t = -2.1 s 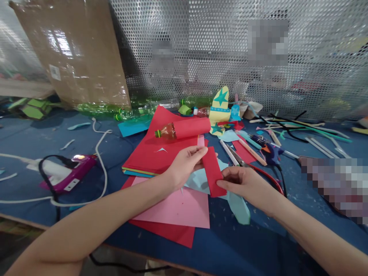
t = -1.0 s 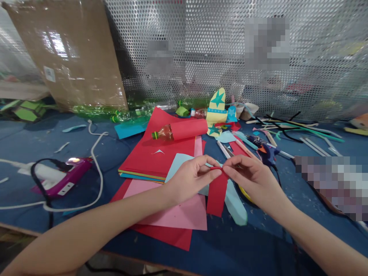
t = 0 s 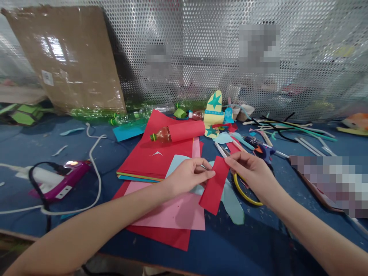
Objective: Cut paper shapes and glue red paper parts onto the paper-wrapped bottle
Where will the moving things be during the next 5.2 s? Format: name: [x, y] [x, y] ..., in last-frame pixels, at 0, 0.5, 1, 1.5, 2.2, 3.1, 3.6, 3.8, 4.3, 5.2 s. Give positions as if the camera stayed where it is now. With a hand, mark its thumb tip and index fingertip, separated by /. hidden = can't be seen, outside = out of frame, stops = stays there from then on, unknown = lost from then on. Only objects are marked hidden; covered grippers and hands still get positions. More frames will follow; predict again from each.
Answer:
red paper strip: [215, 186] [217, 179] [219, 177] [205, 180] [193, 164] [185, 156] [188, 156] [186, 154] [187, 155] [187, 162]
scissors with red and yellow handles: [244, 182] [244, 182] [244, 182] [248, 179] [259, 149] [253, 182] [258, 181] [261, 183] [259, 182] [259, 185]
left hand: [222, 174]/[211, 174] [220, 180]/[209, 181] [222, 179]/[213, 180] [213, 164]/[210, 169] [201, 146]/[202, 153] [189, 134]/[193, 147] [193, 136]/[195, 149] [191, 134]/[194, 145] [191, 135]/[193, 147] [196, 141]/[200, 157]
right hand: [223, 158]/[226, 165] [225, 156]/[224, 159] [227, 154]/[229, 161] [243, 176]/[260, 179] [263, 153]/[247, 166] [282, 172]/[238, 203] [297, 171]/[244, 206] [305, 171]/[248, 206] [298, 173]/[245, 205] [305, 174]/[244, 211]

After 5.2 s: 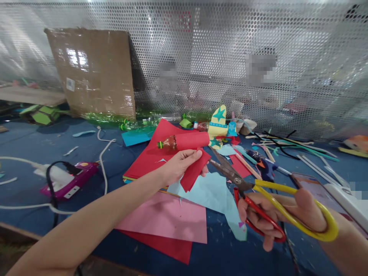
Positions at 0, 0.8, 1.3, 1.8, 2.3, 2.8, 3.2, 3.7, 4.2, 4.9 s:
red paper strip: [195, 171] [199, 178] [197, 178] [199, 180] [203, 199] [211, 212] [215, 213] [212, 196] [212, 192] [217, 197]
red paper strip: hidden hidden hidden hidden [191, 200] [199, 204] [211, 185] [194, 178] stops
scissors with red and yellow handles: [263, 197] [259, 196] [256, 194] [264, 185] [250, 175] [251, 178] stops
left hand: [205, 151]/[206, 167] [210, 164]/[210, 179] [209, 163]/[208, 179] [210, 163]/[211, 174] [222, 181]/[214, 178] [224, 179]/[209, 179] [224, 187]/[213, 187] [199, 165]/[201, 158] [222, 228]/[218, 217] [219, 223]/[217, 224]
right hand: [306, 190]/[248, 224] [293, 188]/[252, 221] [285, 184]/[254, 214] [264, 178]/[257, 202] [248, 176]/[255, 178] [247, 178]/[254, 180] [218, 189]/[219, 190] [226, 206]/[214, 210] [224, 215]/[216, 216] [229, 218]/[227, 224]

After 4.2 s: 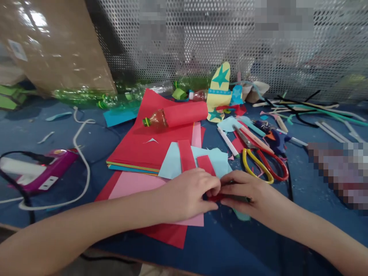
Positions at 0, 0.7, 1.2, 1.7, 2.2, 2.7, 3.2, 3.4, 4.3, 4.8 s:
red paper strip: [208, 173] [215, 178] [215, 176] stops
left hand: [220, 212]/[215, 201] [216, 207]/[214, 209] [216, 204]/[218, 209] [217, 204]/[215, 210] [213, 202]/[209, 210] [217, 203]/[208, 210] [216, 201]/[215, 204] [218, 201]/[213, 205] stops
right hand: [222, 199]/[213, 199] [228, 201]/[225, 207] [227, 203]/[225, 207] [225, 201]/[226, 205] [225, 202]/[224, 207] [223, 200]/[221, 206] [225, 198]/[223, 203] stops

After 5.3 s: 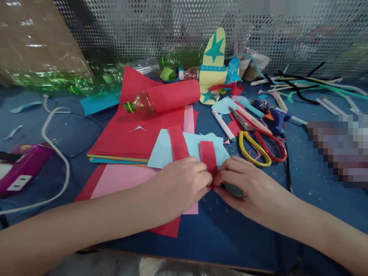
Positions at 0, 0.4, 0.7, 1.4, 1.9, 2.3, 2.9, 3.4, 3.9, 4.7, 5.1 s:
left hand: [207, 185]/[203, 191] [209, 186]/[204, 192] [207, 190]/[207, 192] [205, 191]/[205, 193] [204, 190]/[204, 197] [201, 190]/[204, 195] [203, 190]/[204, 196] [201, 190]/[204, 194] [204, 194]/[203, 195] [203, 188]/[200, 192] [206, 185]/[203, 191]

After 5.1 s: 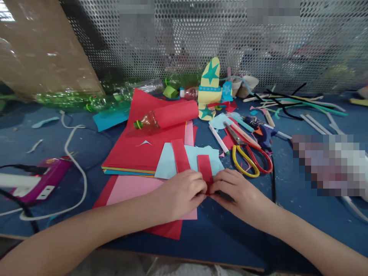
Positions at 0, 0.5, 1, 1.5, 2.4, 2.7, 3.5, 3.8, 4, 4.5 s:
left hand: [204, 193]/[202, 198] [205, 196]/[203, 199] [205, 191]/[202, 197] [204, 192]/[202, 196] [203, 188]/[200, 195] [196, 190]/[196, 196] [203, 187]/[200, 191] [202, 186]/[198, 192] [202, 187]/[198, 191] [205, 184]/[202, 189]
right hand: [211, 192]/[210, 195] [211, 192]/[210, 197] [211, 191]/[209, 195] [212, 191]/[208, 193] [212, 188]/[211, 191] [212, 189]/[210, 191] [212, 188]/[208, 189] [211, 187]/[209, 189] [211, 188]/[207, 189] [212, 185]/[212, 190]

